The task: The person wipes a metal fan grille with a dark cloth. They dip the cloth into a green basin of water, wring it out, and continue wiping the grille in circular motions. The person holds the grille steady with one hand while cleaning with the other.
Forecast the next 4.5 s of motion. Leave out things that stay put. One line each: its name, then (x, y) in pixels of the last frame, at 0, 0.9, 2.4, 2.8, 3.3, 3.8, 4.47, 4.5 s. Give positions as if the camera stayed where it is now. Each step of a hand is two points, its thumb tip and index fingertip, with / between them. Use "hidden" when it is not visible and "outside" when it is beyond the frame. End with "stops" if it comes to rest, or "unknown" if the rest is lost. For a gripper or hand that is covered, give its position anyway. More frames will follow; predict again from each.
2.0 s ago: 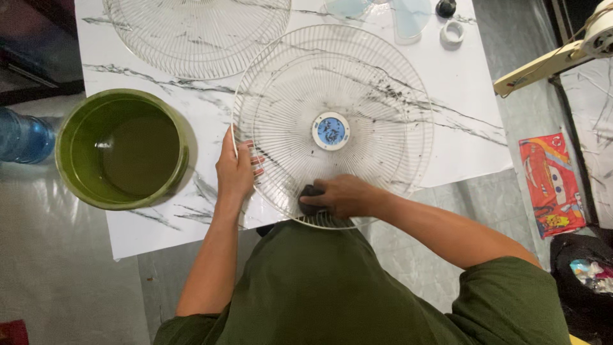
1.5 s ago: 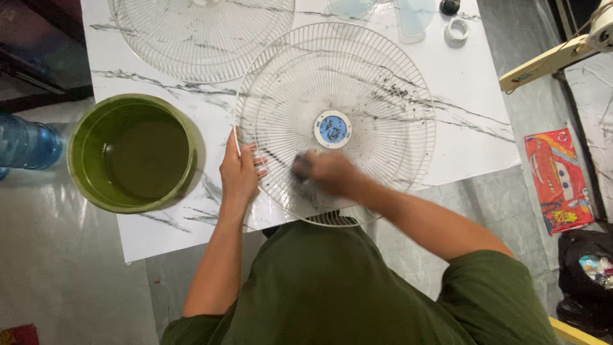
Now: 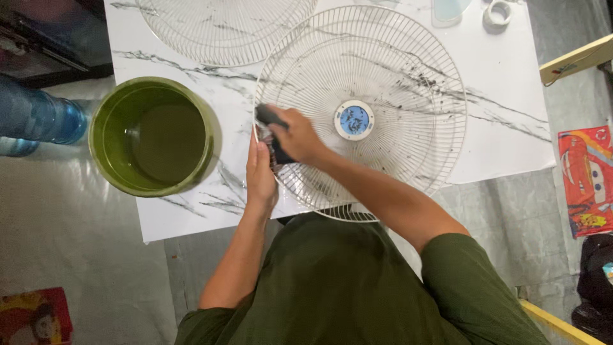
dark cleaning cloth: (274, 130) (381, 182) (319, 116) (284, 163) (369, 35) (321, 167) (317, 190) (325, 183)
left hand: (259, 144)/(258, 125) (279, 145)/(259, 122) (251, 129)/(254, 114) (249, 127)/(253, 113) (267, 137)/(254, 113) (259, 132)/(245, 115) stops
right hand: (276, 131)/(272, 110) (391, 178)/(373, 171) (318, 109)/(303, 97) (288, 168)/(272, 158) (367, 54)/(366, 30) (338, 160)/(308, 162) (329, 176)/(301, 176) (332, 164)/(303, 165)

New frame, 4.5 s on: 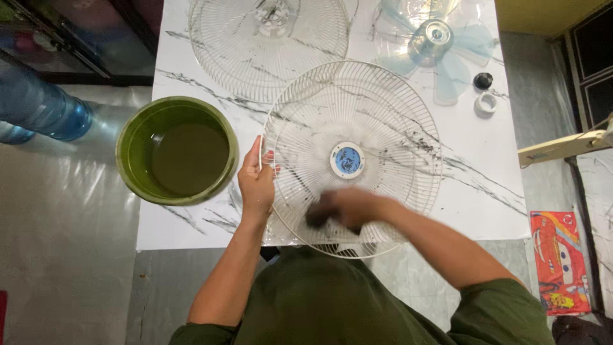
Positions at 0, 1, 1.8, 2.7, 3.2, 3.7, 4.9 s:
white wire fan grille with blue hub: (348, 160) (346, 160) (356, 167) (358, 156) (359, 153) (358, 156) (362, 159)
dark cleaning cloth: (321, 214) (310, 100) (364, 90) (377, 193) (425, 117) (410, 151) (325, 175)
left hand: (270, 154)/(262, 136) (269, 157)/(259, 140) (280, 153)/(270, 135) (279, 150)/(268, 131) (276, 155)/(266, 132) (280, 155)/(266, 139) (284, 168)/(270, 145)
right hand: (330, 198)/(304, 193) (330, 110)/(314, 103) (379, 104)/(370, 95) (393, 196)/(377, 190) (424, 134)/(424, 119) (410, 166)/(411, 147) (345, 169)/(329, 158)

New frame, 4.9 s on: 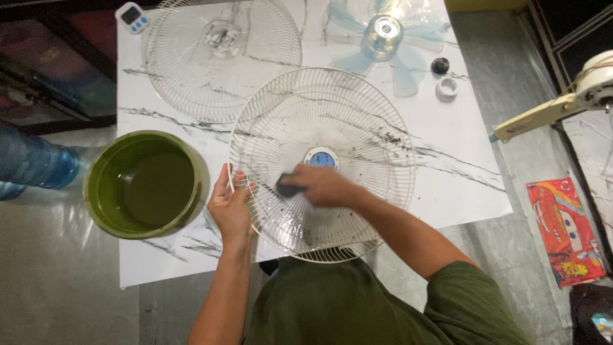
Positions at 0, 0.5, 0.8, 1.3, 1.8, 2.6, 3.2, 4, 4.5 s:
dark cleaning cloth: (288, 185) (265, 189) (339, 119) (331, 107) (328, 92) (302, 95) (324, 241) (332, 191) (330, 223)
right hand: (307, 175)/(289, 168) (286, 177)/(272, 183) (341, 129)/(329, 125) (331, 124)/(321, 117) (330, 108)/(322, 94) (305, 102)/(308, 91) (340, 246)/(318, 244) (354, 194)/(329, 191) (343, 219)/(318, 213)

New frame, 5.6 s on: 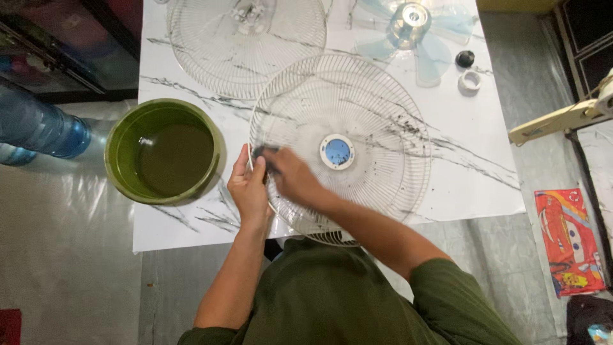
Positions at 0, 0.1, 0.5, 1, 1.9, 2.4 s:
dark cleaning cloth: (263, 156) (272, 186) (308, 200) (282, 201) (318, 190) (315, 216)
left hand: (261, 157)/(247, 143) (258, 156)/(246, 143) (256, 149)/(245, 137) (258, 148)/(247, 136) (280, 192)/(259, 169) (281, 185)/(254, 161)
right hand: (279, 168)/(268, 151) (282, 190)/(268, 178) (323, 203)/(305, 195) (296, 205)/(279, 196) (330, 199)/(314, 190) (330, 214)/(310, 214)

